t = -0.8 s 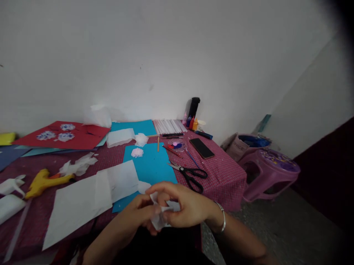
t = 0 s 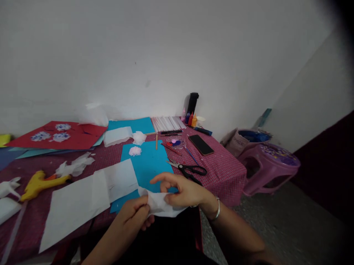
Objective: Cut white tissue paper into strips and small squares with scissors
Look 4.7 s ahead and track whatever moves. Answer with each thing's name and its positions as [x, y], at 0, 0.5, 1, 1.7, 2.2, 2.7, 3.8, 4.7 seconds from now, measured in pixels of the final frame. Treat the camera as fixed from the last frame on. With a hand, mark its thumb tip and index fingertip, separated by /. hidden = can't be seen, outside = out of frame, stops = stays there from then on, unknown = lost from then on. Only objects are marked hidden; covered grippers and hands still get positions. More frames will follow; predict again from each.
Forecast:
white tissue paper sheet: [159, 205] [166, 215] [166, 220] [166, 209] [170, 205] [171, 198] [136, 197] [145, 203]
left hand: [151, 206]/[153, 219] [154, 210]/[152, 222] [160, 196]/[155, 210] [156, 193]/[152, 211] [156, 210]/[174, 180] [151, 189]/[152, 200] [121, 183]/[120, 183] [123, 207]/[119, 212]
right hand: [166, 202]/[150, 186] [163, 202]/[147, 192] [161, 203]/[147, 193] [157, 201]/[162, 201] [157, 192]/[155, 195] [150, 181]/[152, 178] [123, 186]/[126, 186] unknown

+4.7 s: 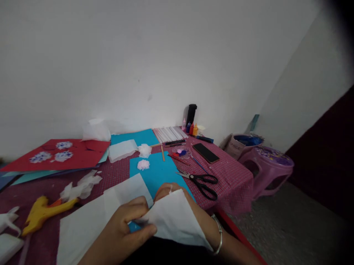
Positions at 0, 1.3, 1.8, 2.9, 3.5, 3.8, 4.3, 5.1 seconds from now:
white tissue paper sheet: [174, 219] [169, 228] [163, 226] [160, 231] [163, 236] [156, 233] [151, 238] [162, 231]
left hand: [153, 227]/[150, 233] [153, 219]/[152, 219] [146, 217]/[144, 227] [141, 205]/[141, 188] [153, 221]/[148, 231] [153, 213]/[148, 224] [153, 207]/[152, 218] [152, 207]/[146, 216]

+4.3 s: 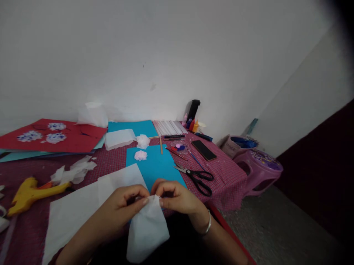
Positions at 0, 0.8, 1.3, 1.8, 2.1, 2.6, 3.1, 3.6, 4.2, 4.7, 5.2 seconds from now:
white tissue paper sheet: [147, 228] [158, 222] [147, 213] [154, 208] [158, 218] [149, 218] [155, 202] [157, 213] [160, 209] [165, 208] [165, 207]
left hand: [151, 198]/[148, 208] [149, 198]/[142, 206] [146, 193]/[143, 200] [144, 190]/[141, 198] [147, 191]/[146, 199] [142, 192]/[145, 189] [144, 202]/[147, 211] [147, 207]/[142, 211] [151, 210]/[142, 207] [151, 205]/[158, 201] [149, 201]/[151, 197]
right hand: [158, 206]/[158, 205] [159, 196]/[161, 194] [157, 197]/[152, 185] [156, 193]/[158, 196] [151, 210]/[145, 198] [154, 196]/[155, 199] [162, 207]/[155, 197] [160, 215]/[156, 204] [160, 209]/[161, 203] [164, 211]/[165, 207] [163, 209]/[171, 204]

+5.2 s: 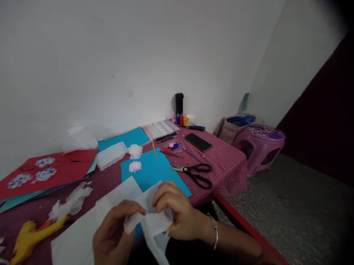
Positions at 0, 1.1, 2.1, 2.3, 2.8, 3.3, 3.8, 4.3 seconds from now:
white tissue paper sheet: [153, 222] [162, 228] [161, 231] [162, 229] [163, 233] [165, 229] [154, 237] [154, 232]
left hand: [137, 219]/[137, 215] [148, 216]/[150, 220] [142, 207]/[143, 215] [139, 202]/[142, 210] [144, 219]/[142, 187] [144, 219]/[143, 231] [143, 215]/[146, 223] [141, 215]/[143, 220]
right hand: [150, 225]/[158, 217] [155, 219]/[159, 219] [155, 222]/[159, 221] [156, 227]/[154, 218] [151, 227]/[156, 222] [154, 219]/[158, 215] [158, 232]/[160, 229] [156, 225]/[151, 216]

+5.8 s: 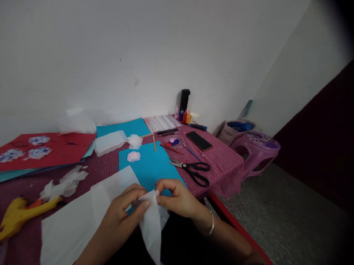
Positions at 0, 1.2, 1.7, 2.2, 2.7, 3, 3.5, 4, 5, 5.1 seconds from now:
white tissue paper sheet: [152, 223] [154, 224] [154, 226] [157, 228] [157, 221] [158, 221] [156, 221] [155, 231] [157, 196] [156, 195]
left hand: [148, 200]/[150, 204] [149, 208]/[146, 215] [148, 216]/[148, 220] [150, 214]/[148, 219] [147, 206]/[143, 209] [148, 207]/[143, 207] [147, 205]/[149, 199] [147, 202]/[143, 214] [159, 206]/[160, 203] [153, 202]/[155, 212]
right hand: [153, 201]/[156, 200] [150, 223]/[149, 210] [155, 214]/[152, 210] [153, 218]/[151, 208] [151, 212]/[155, 204] [150, 215]/[153, 206] [151, 211]/[155, 203] [153, 207]/[155, 208] [158, 196]/[158, 196] [157, 196]/[157, 193]

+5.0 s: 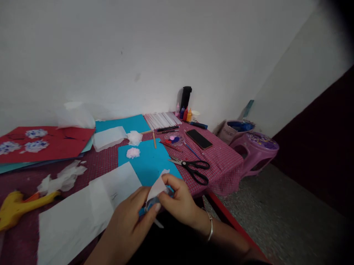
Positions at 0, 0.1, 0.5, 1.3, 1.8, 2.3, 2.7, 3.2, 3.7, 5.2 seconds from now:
white tissue paper sheet: [157, 193] [156, 192] [151, 208] [152, 216] [149, 225] [141, 216] [143, 217] [141, 226] [149, 226] [149, 224]
left hand: [158, 203]/[160, 201] [153, 199]/[155, 209] [150, 197]/[145, 212] [140, 193]/[144, 196] [152, 199]/[150, 207] [140, 185]/[139, 198] [143, 188]/[140, 199] [147, 186]/[144, 199] [142, 202]/[153, 194] [134, 200]/[129, 201]
right hand: [158, 194]/[157, 193] [157, 193]/[157, 191] [156, 191]/[157, 194] [151, 202]/[156, 203] [152, 203]/[154, 204] [155, 203]/[157, 203] [154, 217]/[149, 195] [144, 208]/[146, 210] [150, 202]/[154, 204] [152, 221]/[149, 219]

